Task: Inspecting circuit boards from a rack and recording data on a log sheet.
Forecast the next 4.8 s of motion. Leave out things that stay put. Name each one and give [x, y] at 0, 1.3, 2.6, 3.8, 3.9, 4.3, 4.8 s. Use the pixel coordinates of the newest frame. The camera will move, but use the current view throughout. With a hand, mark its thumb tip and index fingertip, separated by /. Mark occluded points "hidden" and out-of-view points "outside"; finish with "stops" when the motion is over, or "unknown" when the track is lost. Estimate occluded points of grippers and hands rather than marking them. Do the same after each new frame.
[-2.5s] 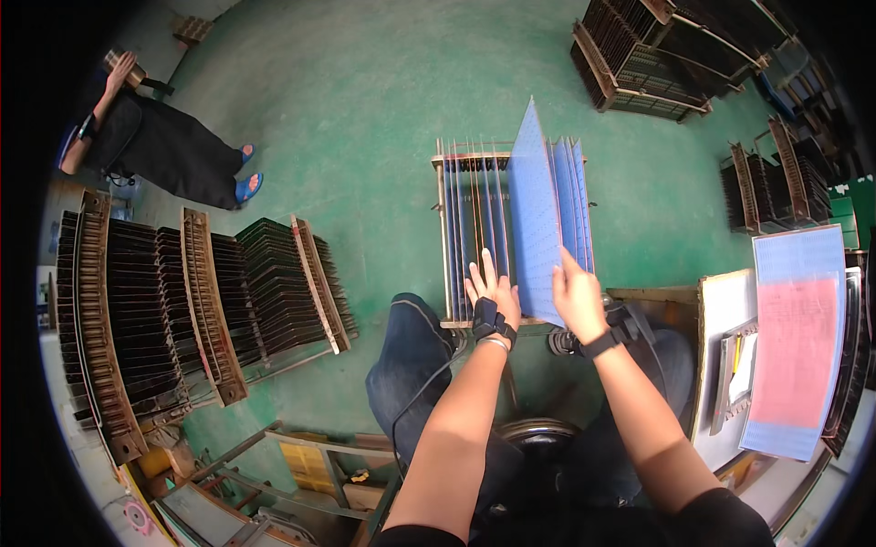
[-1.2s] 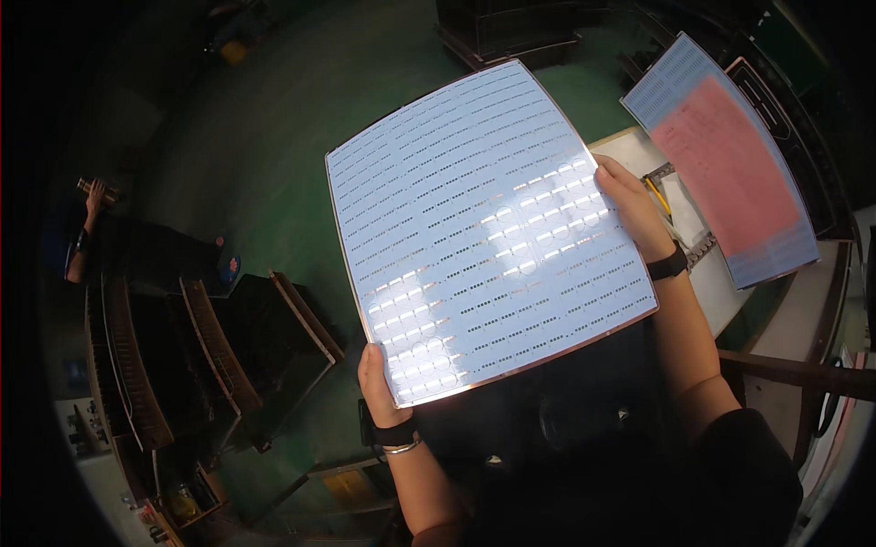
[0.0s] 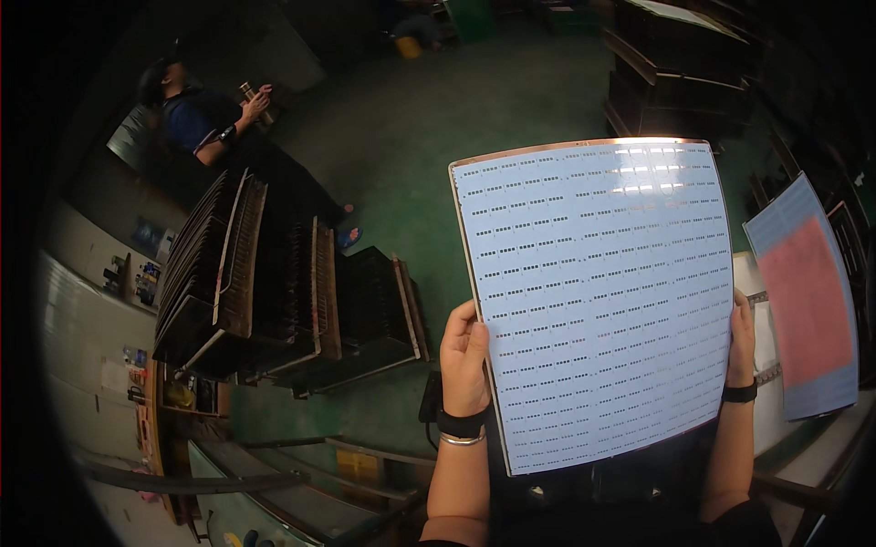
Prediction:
light blue circuit board: [602, 301] [638, 320] [617, 299] [592, 225] [579, 229] [570, 243] [569, 237]
left hand: [482, 324]/[488, 304] [488, 327]/[503, 311] [511, 337]/[517, 322] unknown
right hand: [735, 307]/[724, 289] [744, 272]/[727, 253] [737, 317]/[717, 302] [625, 283]/[625, 274] [603, 286]/[604, 273] [592, 287]/[594, 267] [590, 289]/[592, 268]

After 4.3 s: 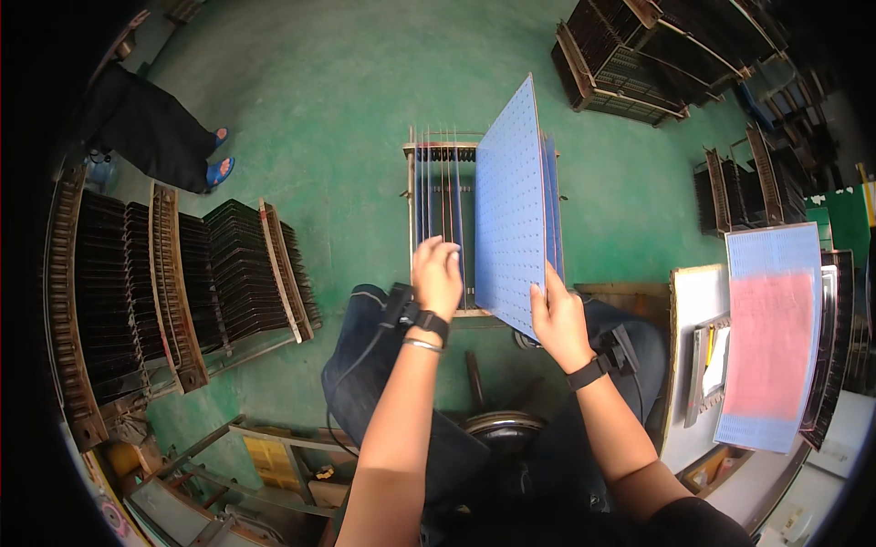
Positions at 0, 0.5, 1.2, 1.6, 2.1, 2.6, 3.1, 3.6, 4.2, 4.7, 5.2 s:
light blue circuit board: hidden [463, 202] [458, 203] [442, 257] [560, 346] [572, 352] [579, 283] [566, 381] [566, 355] [553, 331] [578, 204]
left hand: [452, 255]/[453, 248] [474, 270]/[464, 262] [460, 271]/[456, 273] [312, 398]/[323, 356] [384, 426]/[411, 404] [386, 441]/[415, 417] [408, 449]/[412, 438] [436, 444]/[371, 372] [384, 414]/[397, 370] [388, 390]/[396, 356] [418, 294]/[422, 282]
right hand: [537, 288]/[542, 257] [533, 290]/[538, 257] [509, 306]/[505, 281] [615, 302]/[592, 285] [693, 338]/[677, 306] [710, 357]/[695, 322] [733, 359]/[735, 334] [739, 353]/[743, 344] [723, 370]/[720, 333] [703, 414]/[699, 355] [615, 339]/[610, 318]

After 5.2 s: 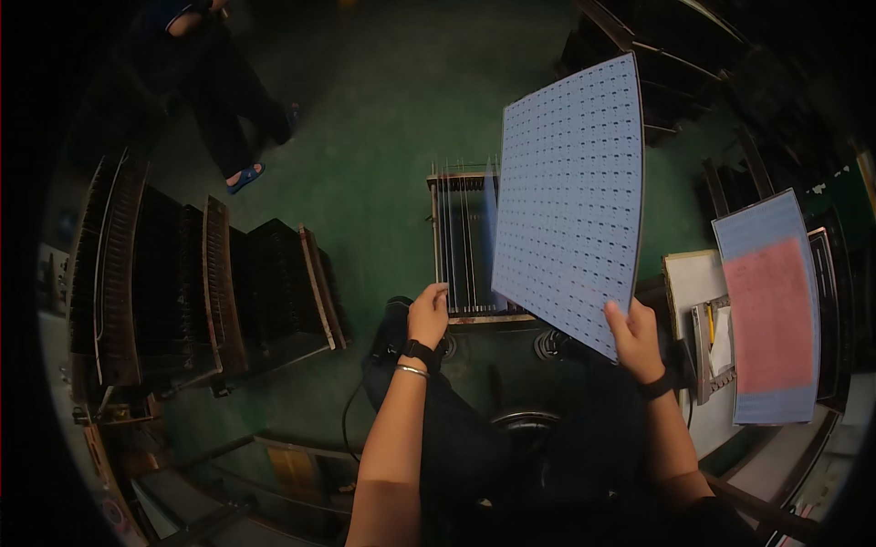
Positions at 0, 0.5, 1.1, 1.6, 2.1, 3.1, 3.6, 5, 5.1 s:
light blue circuit board: [568, 205] [520, 230] [497, 235] [497, 235] hidden hidden hidden hidden hidden
light blue circuit board: hidden hidden [470, 224] [460, 214] [517, 298] [570, 345] [553, 340] [510, 218] [507, 223]
left hand: [441, 296]/[444, 286] [461, 276]/[465, 267] [484, 280]/[473, 267] [436, 278]/[438, 275] [374, 383]/[384, 390] [435, 392]/[398, 341] [388, 390]/[393, 354] [436, 306]/[439, 301] [438, 304]/[441, 299]
right hand: [608, 307]/[604, 293] [543, 286]/[544, 270] [509, 311]/[504, 290] [554, 339]/[547, 324] [649, 281]/[628, 256] [713, 292]/[696, 268] [717, 333]/[717, 272] [537, 292]/[538, 273] [534, 292]/[536, 273]

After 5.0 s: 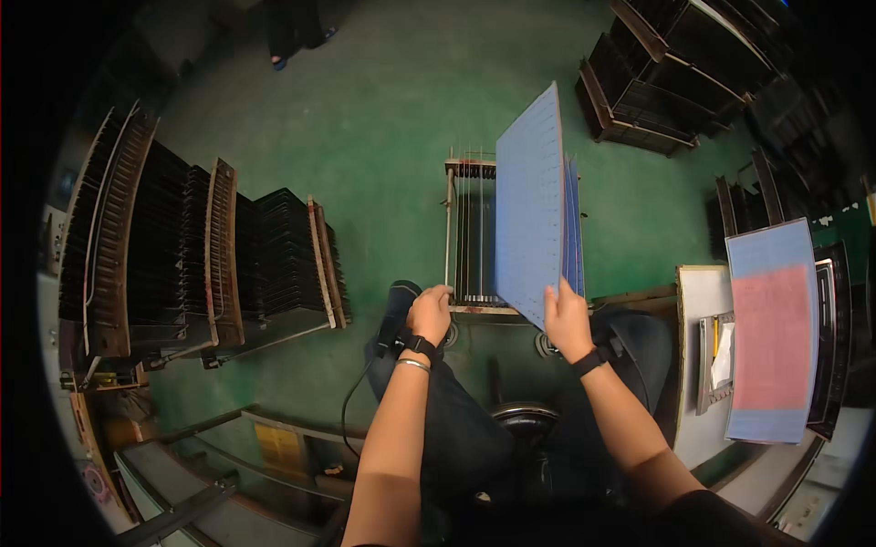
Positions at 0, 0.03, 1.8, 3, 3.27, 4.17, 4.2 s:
light blue circuit board: hidden hidden [566, 282] [610, 418] [595, 336] stops
left hand: [444, 294]/[448, 289] [446, 293]/[449, 288] [414, 387]/[426, 349] [435, 376]/[429, 359] [412, 374]/[420, 336] [409, 372]/[409, 334] [410, 372]/[408, 333]
right hand: [551, 289]/[554, 270] [548, 289]/[550, 270] [687, 290]/[664, 265] [721, 340]/[728, 330] [703, 323]/[702, 306] [700, 332]/[700, 297] [699, 335]/[700, 300]

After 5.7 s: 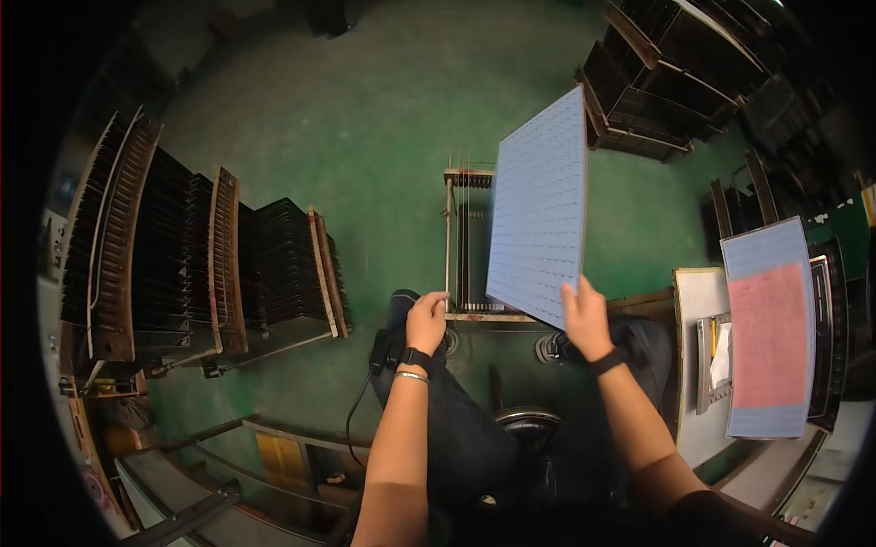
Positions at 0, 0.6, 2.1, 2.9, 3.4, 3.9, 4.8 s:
light blue circuit board: [538, 215] [502, 225] hidden hidden hidden hidden hidden
light blue circuit board: hidden [468, 226] [577, 292] [614, 399] [572, 369] [553, 267] [590, 332]
left hand: [441, 302]/[445, 294] [467, 288]/[469, 276] [422, 407]/[442, 391] [455, 388]/[446, 378] [422, 368]/[401, 325] [427, 387]/[425, 352] [376, 373]/[392, 350]
right hand: [566, 285]/[566, 271] [517, 266]/[530, 227] [687, 306]/[669, 282] [717, 321]/[723, 312] [693, 322]/[672, 302] [691, 326]/[676, 295] [715, 330]/[699, 304]

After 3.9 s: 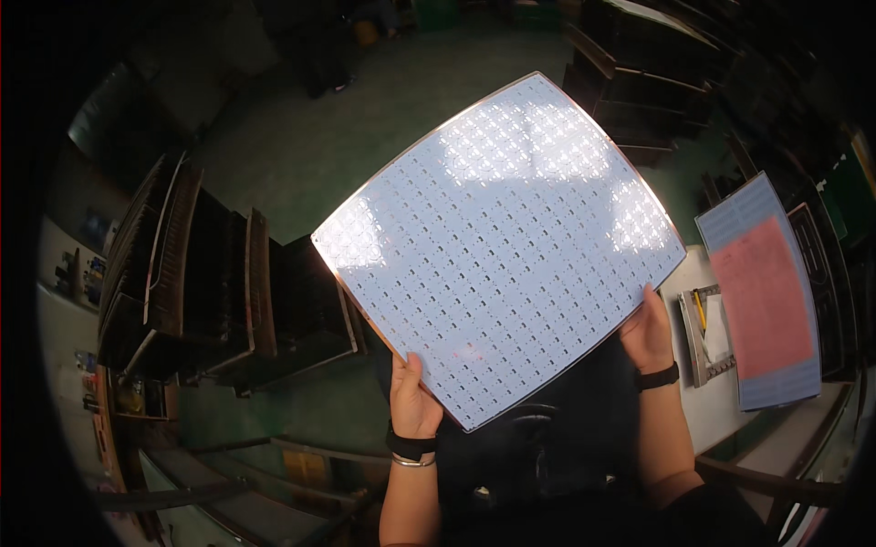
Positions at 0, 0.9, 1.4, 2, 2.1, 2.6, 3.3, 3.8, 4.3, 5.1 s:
light blue circuit board: [495, 246] [540, 297] [539, 306] [482, 230] [487, 246] [530, 287] [537, 287] [530, 308] [546, 342] [538, 251]
left hand: [413, 355]/[413, 331] [376, 351]/[389, 335] [396, 326]/[385, 303] [428, 355]/[434, 324] [438, 356]/[431, 325] [371, 337]/[405, 308] [412, 354]/[424, 330] [402, 356]/[412, 337] [409, 348]/[412, 343] [440, 330]/[449, 316]
right hand: [649, 288]/[632, 265] [673, 285]/[656, 267] [671, 289]/[672, 274] [603, 300]/[590, 280] [615, 304]/[597, 286] [650, 297]/[626, 284] [714, 277]/[688, 257] [689, 284]/[672, 269] [695, 276]/[683, 254] [627, 333]/[594, 317]

